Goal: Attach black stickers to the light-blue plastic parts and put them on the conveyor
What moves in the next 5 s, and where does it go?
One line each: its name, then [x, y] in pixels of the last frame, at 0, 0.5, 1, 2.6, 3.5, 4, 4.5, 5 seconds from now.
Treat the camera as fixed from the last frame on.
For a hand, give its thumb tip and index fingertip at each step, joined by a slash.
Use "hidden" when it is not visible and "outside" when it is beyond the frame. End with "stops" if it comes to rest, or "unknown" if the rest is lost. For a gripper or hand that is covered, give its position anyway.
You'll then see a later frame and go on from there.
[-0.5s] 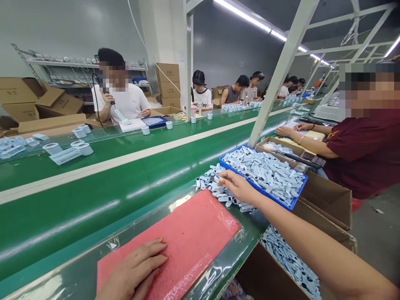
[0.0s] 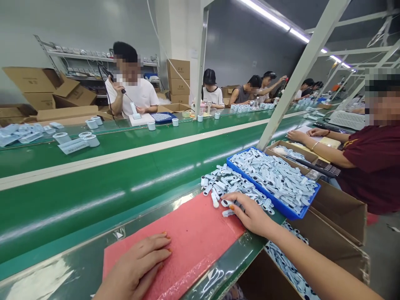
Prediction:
small light-blue plastic cover with black oval: [229, 203] [208, 166] [215, 186] [181, 221] [178, 251] [180, 269] [180, 268] [184, 264]
light-blue handheld fan body: hidden hidden outside [117, 229] [167, 256] [176, 279] [184, 279] [187, 269]
left hand: [157, 262]/[171, 253] [158, 261]/[171, 254] [156, 263]/[172, 255] [117, 247]/[116, 230] [170, 258]/[173, 254] [171, 290]/[178, 270] [176, 287]/[181, 264] [176, 291]/[180, 261]
right hand: [233, 203]/[225, 199] [210, 169]/[207, 167] [217, 184]/[214, 185] [188, 221]/[182, 220] [180, 250]/[176, 251] [184, 277]/[173, 266] [185, 277]/[173, 263] [189, 271]/[173, 255]

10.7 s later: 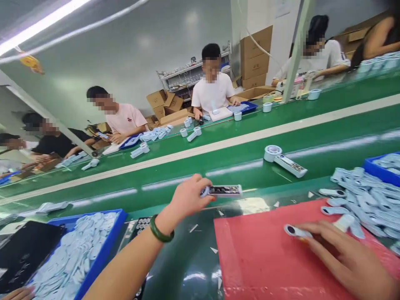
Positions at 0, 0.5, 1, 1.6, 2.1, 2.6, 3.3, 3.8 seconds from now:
small light-blue plastic cover with black oval: hidden [299, 243] [302, 250] [311, 271] [308, 268] [315, 261] [361, 186] hidden
light-blue handheld fan body: [284, 162] [284, 162] [284, 162] [284, 162] [284, 162] [284, 162] [284, 162] [296, 142]
light-blue handheld fan body: [220, 191] [285, 246] [298, 253] [302, 275] [294, 268] [300, 259] [245, 154] [245, 154]
left hand: [212, 199]/[210, 189] [296, 255]/[292, 232] [299, 254]/[299, 250] [308, 284]/[309, 268] [304, 277]/[312, 267] [283, 248]/[287, 242] [282, 187]/[296, 181] [357, 275]/[362, 269]

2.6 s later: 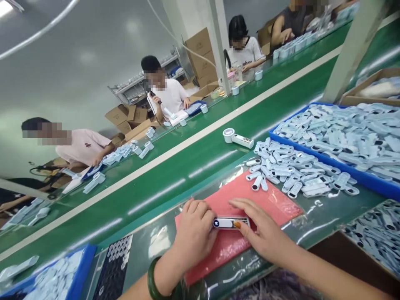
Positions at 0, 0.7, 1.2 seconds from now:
small light-blue plastic cover with black oval: [225, 223] [250, 159] hidden
light-blue handheld fan body: [227, 225] [189, 155] [189, 155]
left hand: [214, 222]/[215, 216] [216, 174]/[224, 166] [259, 220]/[263, 215]
right hand: [237, 219]/[229, 203] [245, 157]/[238, 150] [235, 136]/[239, 132]

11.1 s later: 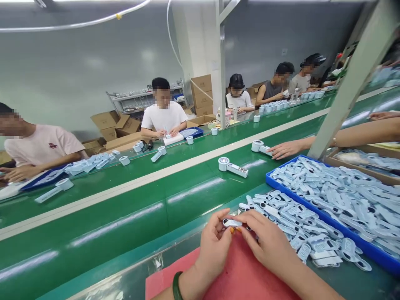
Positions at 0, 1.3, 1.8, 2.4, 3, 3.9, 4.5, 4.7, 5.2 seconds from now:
small light-blue plastic cover with black oval: [232, 223] [233, 218] [231, 215] [223, 236] [232, 221] [220, 244] [220, 246] [219, 243] [221, 241]
right hand: [242, 226]/[230, 220] [241, 224]/[234, 218] [239, 224]/[233, 215] [226, 241]/[230, 234] [238, 228]/[239, 225] [222, 252]/[225, 244] [222, 249]/[223, 239] [219, 250]/[218, 237] [225, 242]/[222, 234]

